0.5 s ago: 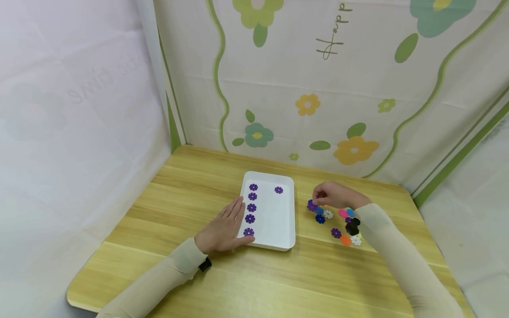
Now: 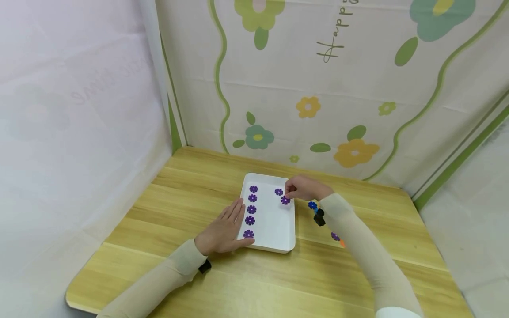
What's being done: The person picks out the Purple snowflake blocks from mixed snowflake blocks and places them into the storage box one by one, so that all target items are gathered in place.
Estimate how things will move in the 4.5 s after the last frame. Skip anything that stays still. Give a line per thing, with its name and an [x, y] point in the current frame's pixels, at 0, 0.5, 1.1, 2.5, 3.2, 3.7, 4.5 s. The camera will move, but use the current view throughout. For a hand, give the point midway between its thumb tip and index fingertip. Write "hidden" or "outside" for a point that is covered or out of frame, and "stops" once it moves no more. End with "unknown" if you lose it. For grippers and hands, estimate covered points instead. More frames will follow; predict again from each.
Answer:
purple snowflake block: [350, 223] [350, 223] [350, 223] [350, 223] [350, 221] [340, 212] [289, 202]
right hand: [288, 199] [279, 199] [285, 194] [354, 227] [354, 224] [341, 213] [289, 202]

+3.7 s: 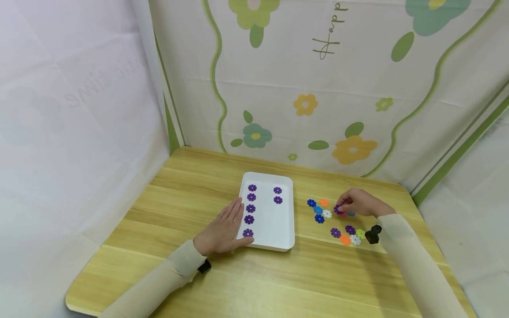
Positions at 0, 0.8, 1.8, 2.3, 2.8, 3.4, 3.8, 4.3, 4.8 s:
purple snowflake block: [339, 209] [287, 200] [277, 211] stops
purple snowflake block: [336, 232] [336, 232] [336, 232] [336, 232] [336, 232] [336, 232] [336, 232] [335, 232] [324, 226]
right hand: [340, 211] [287, 201] [276, 210] [286, 202] [317, 213] [336, 233] [334, 235] [335, 234] [328, 226]

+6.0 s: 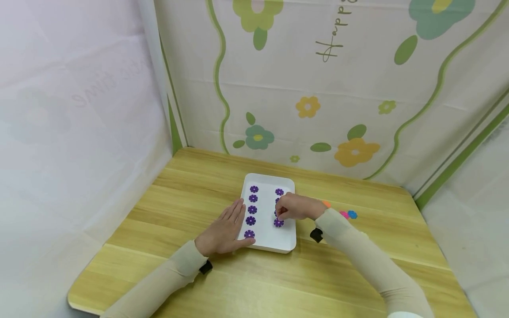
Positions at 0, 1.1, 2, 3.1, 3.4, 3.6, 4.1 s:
purple snowflake block: [351, 232] [351, 232] [351, 232] [351, 231] [344, 228] [333, 223] [298, 217]
right hand: [279, 222] [293, 215] [351, 232] [352, 234] [347, 228] [336, 223] [303, 217]

